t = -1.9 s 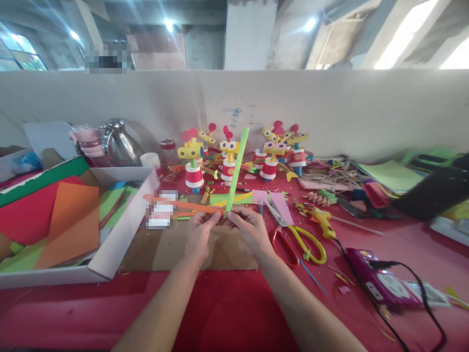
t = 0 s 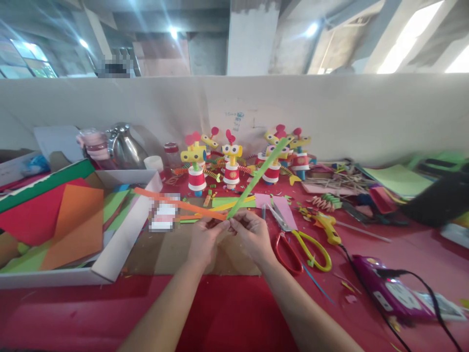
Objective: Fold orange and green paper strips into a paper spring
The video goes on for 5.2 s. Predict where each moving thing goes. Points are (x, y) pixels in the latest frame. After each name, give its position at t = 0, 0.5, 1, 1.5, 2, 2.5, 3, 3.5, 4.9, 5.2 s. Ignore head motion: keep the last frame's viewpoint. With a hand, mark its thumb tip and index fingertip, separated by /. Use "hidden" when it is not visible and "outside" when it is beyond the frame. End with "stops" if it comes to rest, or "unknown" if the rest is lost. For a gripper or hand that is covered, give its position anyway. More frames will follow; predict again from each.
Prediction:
left hand: (230, 221)/(228, 219) (229, 220)/(227, 213) (225, 217)/(222, 213) (223, 217)/(217, 214) (227, 217)/(223, 213) (225, 215)/(224, 211) (229, 221)/(226, 215) (228, 220)/(227, 216) (229, 219)/(226, 216) (229, 221)/(227, 221)
right hand: (230, 220)/(233, 221) (229, 218)/(231, 221) (234, 216)/(232, 215) (241, 210)/(238, 219) (230, 218)/(229, 214) stops

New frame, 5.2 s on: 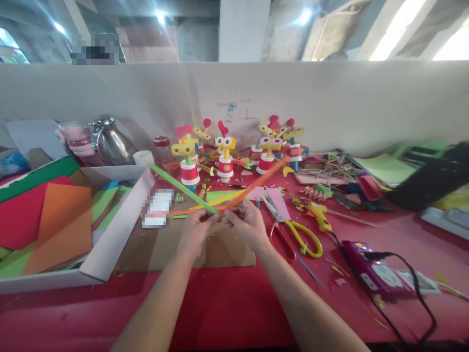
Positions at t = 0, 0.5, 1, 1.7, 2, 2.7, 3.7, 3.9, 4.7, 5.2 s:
left hand: (223, 214)/(221, 215) (219, 214)/(213, 214) (221, 213)/(218, 213) (218, 219)/(214, 215) (217, 221)/(213, 208) (219, 216)/(215, 210) (222, 217)/(220, 212) (222, 216)/(218, 214) (219, 213)/(214, 207) (220, 213)/(215, 210)
right hand: (225, 210)/(228, 207) (221, 216)/(219, 223) (222, 214)/(221, 221) (216, 225)/(215, 215) (217, 224)/(216, 220) (220, 216)/(218, 219) (223, 210)/(220, 217) (225, 209)/(221, 214) (227, 207)/(223, 210) (222, 214)/(222, 214)

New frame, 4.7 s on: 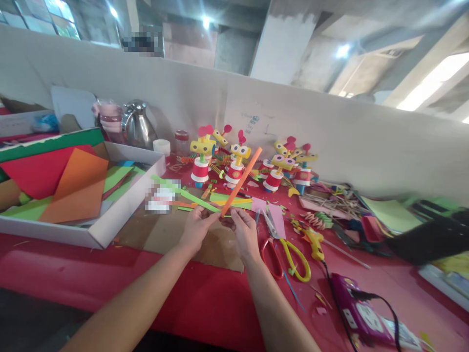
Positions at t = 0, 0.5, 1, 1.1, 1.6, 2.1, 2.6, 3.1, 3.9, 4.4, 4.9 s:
right hand: (231, 209)/(226, 211) (224, 214)/(224, 214) (226, 212)/(223, 214) (229, 211)/(224, 212) (225, 211)/(222, 214) (226, 211)/(224, 211) (225, 212)/(221, 213) (223, 215)/(222, 208) (226, 212)/(224, 217) (225, 215)/(223, 218) (223, 217)/(222, 213)

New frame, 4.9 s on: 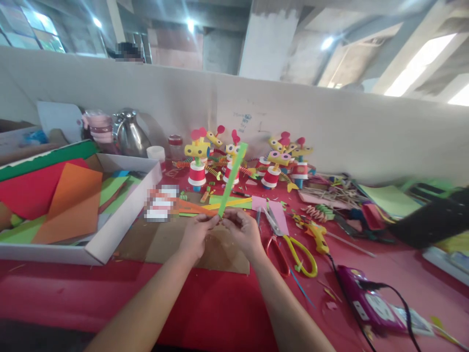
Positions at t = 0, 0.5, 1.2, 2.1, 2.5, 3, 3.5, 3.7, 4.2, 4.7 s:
left hand: (222, 217)/(218, 219) (222, 217)/(221, 214) (225, 216)/(224, 215) (228, 219)/(228, 219) (227, 218)/(227, 219) (221, 214)/(218, 213) (223, 216)/(219, 212) (220, 214)/(215, 211) (227, 219)/(224, 215) (227, 218)/(225, 215)
right hand: (224, 221)/(223, 216) (224, 220)/(221, 216) (229, 214)/(226, 215) (231, 215)/(228, 223) (230, 216)/(227, 221) (227, 216)/(225, 224) (226, 215)/(227, 229) (236, 210)/(229, 220) (226, 217)/(226, 224) (229, 213)/(228, 215)

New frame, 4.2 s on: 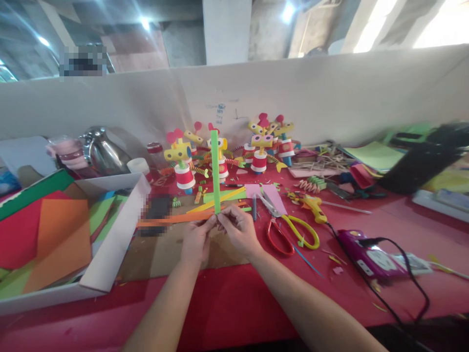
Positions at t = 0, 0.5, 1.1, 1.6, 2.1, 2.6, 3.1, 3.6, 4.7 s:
right hand: (219, 214)/(221, 221) (220, 210)/(220, 212) (219, 211)/(219, 213) (221, 211)/(219, 210) (220, 211)/(220, 213) (216, 216)/(216, 216) (218, 213)/(216, 210) (219, 213)/(216, 213) (219, 215)/(215, 217)

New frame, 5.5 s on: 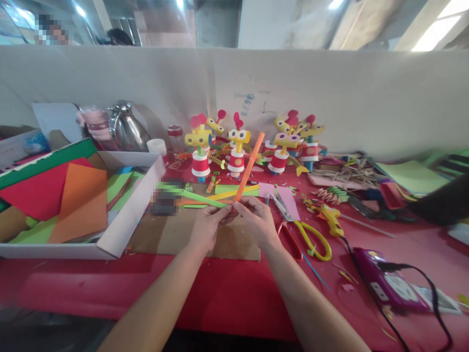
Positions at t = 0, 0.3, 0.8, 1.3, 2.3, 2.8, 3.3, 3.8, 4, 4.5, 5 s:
right hand: (236, 203)/(234, 203) (238, 201)/(234, 208) (231, 207)/(230, 203) (232, 208)/(234, 212) (233, 206)/(232, 204) (233, 205)/(230, 201) (233, 204)/(231, 201) (230, 209)/(228, 204) (229, 210)/(227, 203) (229, 208)/(228, 204) (232, 207)/(230, 204)

